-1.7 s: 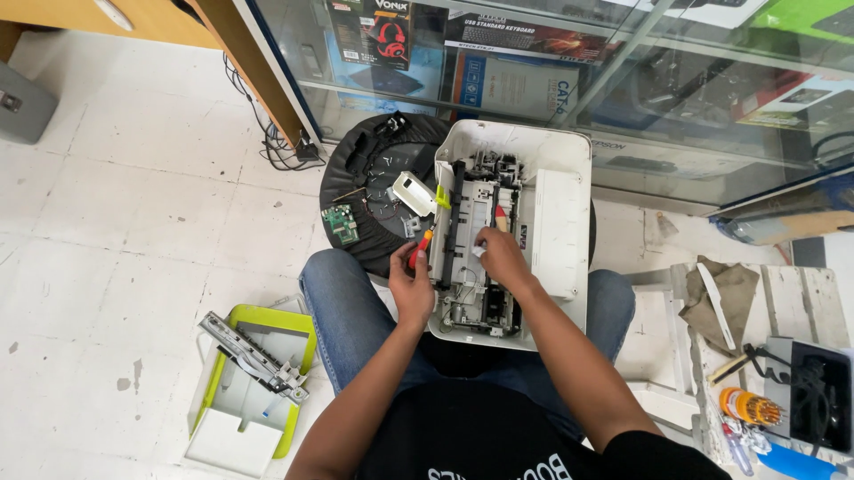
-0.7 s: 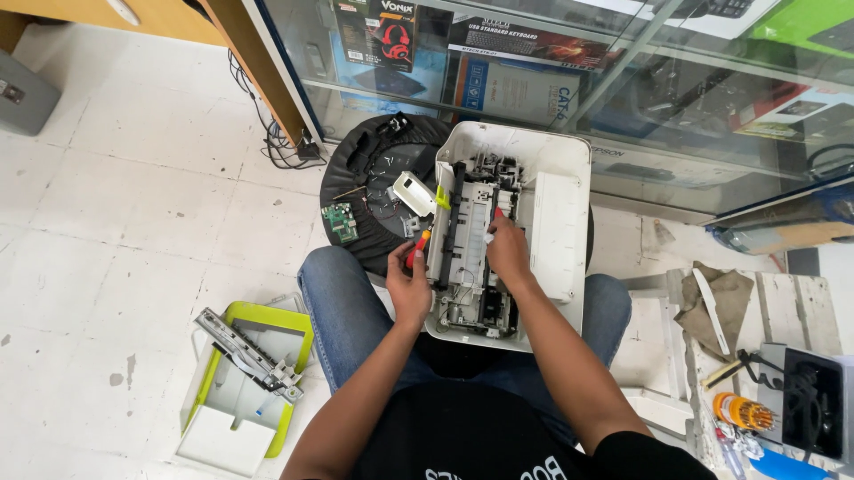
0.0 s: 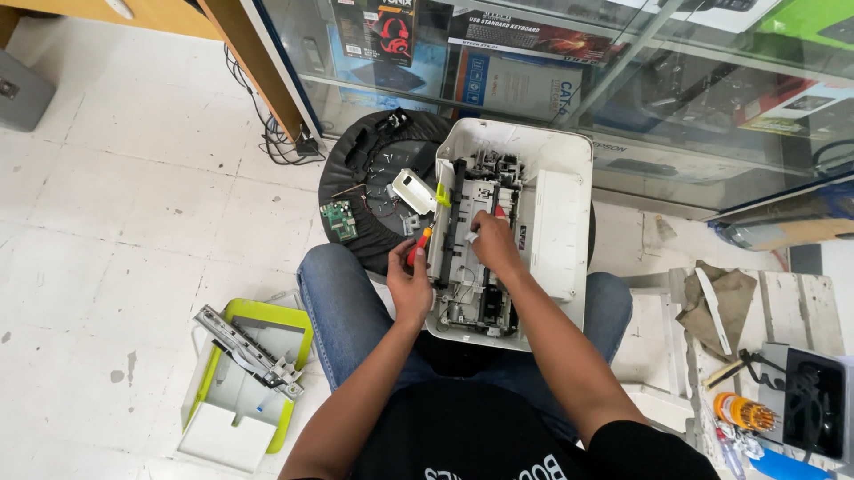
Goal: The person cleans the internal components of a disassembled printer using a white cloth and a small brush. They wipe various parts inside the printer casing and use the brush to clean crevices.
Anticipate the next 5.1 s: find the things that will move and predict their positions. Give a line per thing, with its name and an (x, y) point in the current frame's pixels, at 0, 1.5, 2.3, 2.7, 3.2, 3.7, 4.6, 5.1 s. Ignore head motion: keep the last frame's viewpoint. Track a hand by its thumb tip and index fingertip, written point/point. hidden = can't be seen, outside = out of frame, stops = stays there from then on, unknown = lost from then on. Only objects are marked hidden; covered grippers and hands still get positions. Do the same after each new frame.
crumpled white cloth: (471, 236) (478, 269) hidden hidden (488, 271) (529, 266) (559, 297) (569, 283)
red and yellow screwdriver: (422, 241) (422, 243) (422, 242) (423, 242) (422, 243) (459, 253) hidden hidden
wooden brush with red tip: (502, 215) (502, 215) (502, 215) (502, 215) (502, 215) (502, 215) (502, 215) (515, 231)
left hand: (417, 251)/(411, 242) (418, 250)/(411, 242) (419, 250)/(413, 242) (419, 251)/(412, 243) (418, 252)/(411, 243) (460, 257)/(456, 243) (517, 252)/(493, 250) (514, 239)/(494, 242)
right hand: (478, 238)/(474, 231) (486, 267)/(480, 262) (497, 231)/(495, 225) (489, 271)/(487, 266) (484, 274)/(486, 262) (529, 268)/(529, 251) (556, 290)/(556, 282) (555, 281)/(570, 269)

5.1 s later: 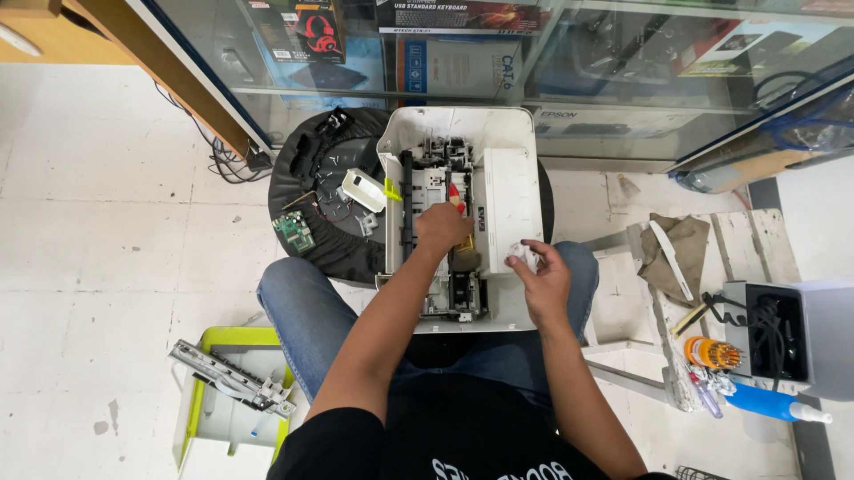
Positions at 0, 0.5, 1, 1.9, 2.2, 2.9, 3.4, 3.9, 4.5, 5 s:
crumpled white cloth: (526, 256) (476, 206) (465, 220) (501, 257) (506, 299) hidden hidden hidden hidden hidden
red and yellow screwdriver: hidden (414, 212) (406, 239) (398, 210) (396, 232) (398, 233) (400, 237) (402, 237) stops
wooden brush with red tip: (460, 213) (414, 212) (406, 242) (427, 196) stops
left hand: (470, 220)/(453, 227) (429, 217)/(414, 211) (416, 244)/(400, 238) (418, 216)/(402, 205) (417, 236)/(404, 222) (415, 236)/(405, 223) (417, 240)/(408, 226) stops
right hand: (513, 257)/(525, 242) (480, 211)/(475, 200) (463, 223)/(462, 214) (496, 259)/(496, 247) (514, 299)/(505, 293) (519, 317)/(510, 306) (510, 300)/(509, 300) (521, 314)/(508, 303) (504, 303)/(507, 303) (510, 302)/(516, 304)

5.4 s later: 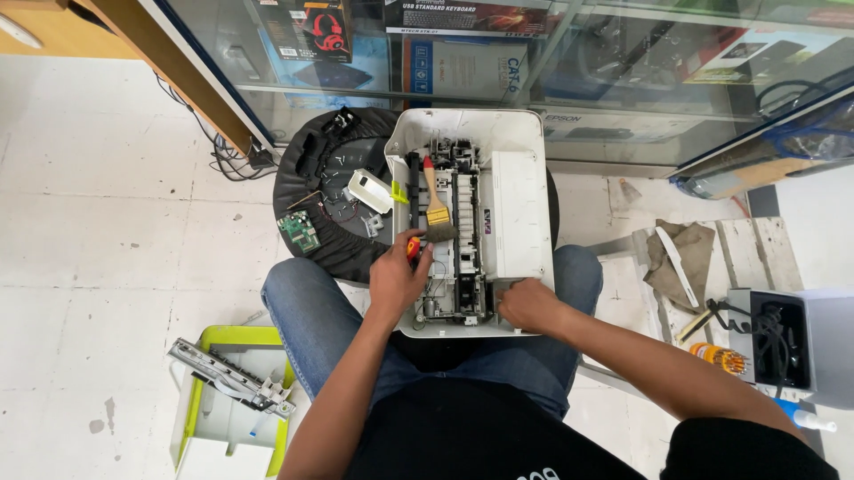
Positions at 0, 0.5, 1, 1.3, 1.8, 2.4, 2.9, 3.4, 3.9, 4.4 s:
crumpled white cloth: hidden hidden (536, 183) (537, 161) (537, 123) (521, 150) (499, 170) (477, 189) (464, 204) (450, 218)
red and yellow screwdriver: (414, 247) (412, 248) (410, 248) (410, 248) (410, 248) (412, 246) (408, 248) (392, 251) stops
left hand: (430, 250)/(421, 236) (429, 250)/(420, 237) (426, 250)/(418, 236) (427, 250)/(418, 236) (427, 250)/(417, 236) (429, 251)/(419, 236) (423, 248)/(417, 234) (405, 244)/(406, 236) stops
right hand: (512, 307)/(518, 312) (517, 308)/(513, 312) (534, 184)/(532, 177) (533, 203)/(531, 202) (536, 139)/(535, 138) (521, 154)/(518, 147) (509, 194)/(503, 184) (476, 192)/(474, 183) (468, 206)/(463, 201) (454, 219)/(449, 212)

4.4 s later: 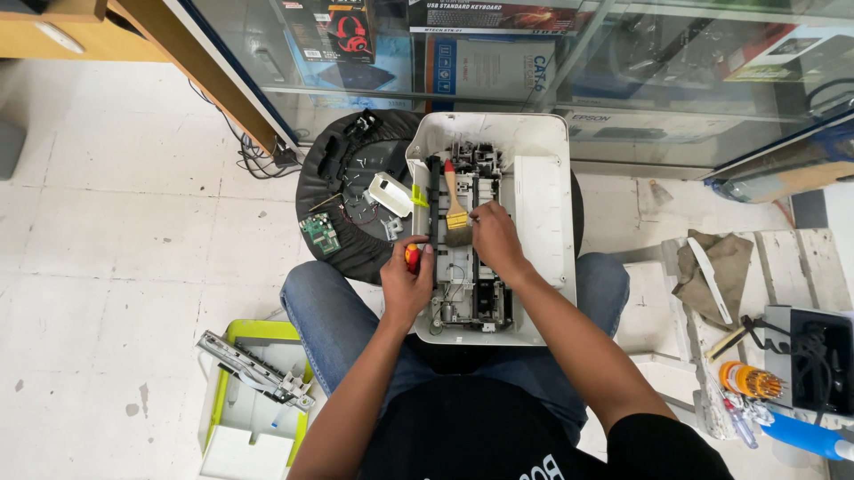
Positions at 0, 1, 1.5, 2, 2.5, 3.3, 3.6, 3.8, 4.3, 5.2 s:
crumpled white cloth: (474, 221) (476, 234) (476, 241) (398, 246) (377, 265) (402, 269) stops
red and yellow screwdriver: (412, 256) (366, 234) stops
wooden brush with red tip: (455, 207) (455, 207) (455, 207) (455, 207) (455, 207) (455, 207) (455, 210) (456, 206) (594, 259) (773, 288)
left hand: (424, 248)/(424, 240) (368, 245)/(360, 228) (349, 243)/(336, 229) (388, 262)/(379, 240) (375, 266)/(373, 259) (402, 269)/(400, 259) (401, 271)/(396, 263) (387, 262)/(380, 253) (433, 261)/(431, 246) (446, 249)/(445, 241)
right hand: (477, 222)/(472, 215) (457, 237)/(457, 234) (456, 237)/(475, 222) (409, 252)/(406, 231) (452, 244)/(465, 219) (491, 265)/(507, 242) (459, 231)/(472, 213) (450, 235)/(467, 209) (584, 288)/(609, 273) (746, 304)/(761, 305)

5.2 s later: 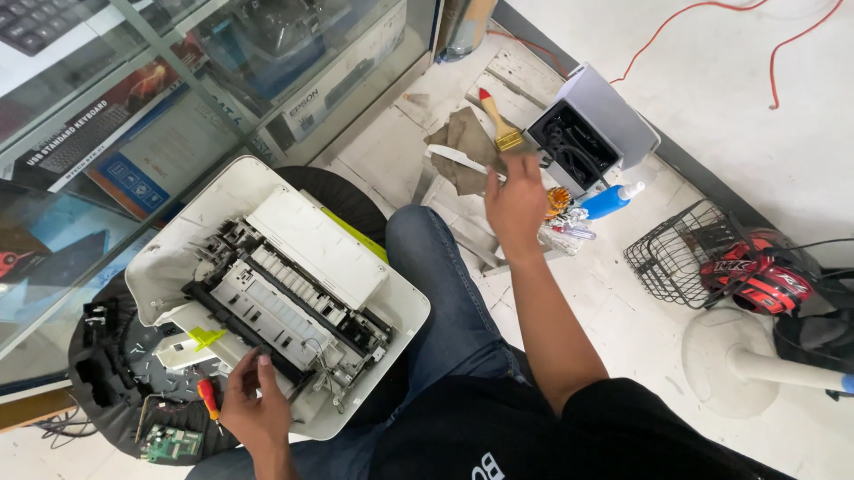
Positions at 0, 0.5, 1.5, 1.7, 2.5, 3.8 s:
green circuit board: (172, 444) (172, 444) (172, 444) (165, 430) (139, 477) (328, 356)
open white printer: (280, 300) (327, 290) (318, 278) (312, 288) (305, 289) (286, 298)
left hand: (259, 360)/(255, 352) (293, 386)/(269, 377) (190, 430)/(182, 428) (190, 410)/(139, 447) (127, 472)/outside (305, 394)/(303, 373)
right hand: (492, 170)/(501, 160) (394, 293)/(410, 249) (360, 247)/(366, 225) (351, 259)/(361, 233) (353, 257)/(357, 229) (344, 330)/(334, 314)

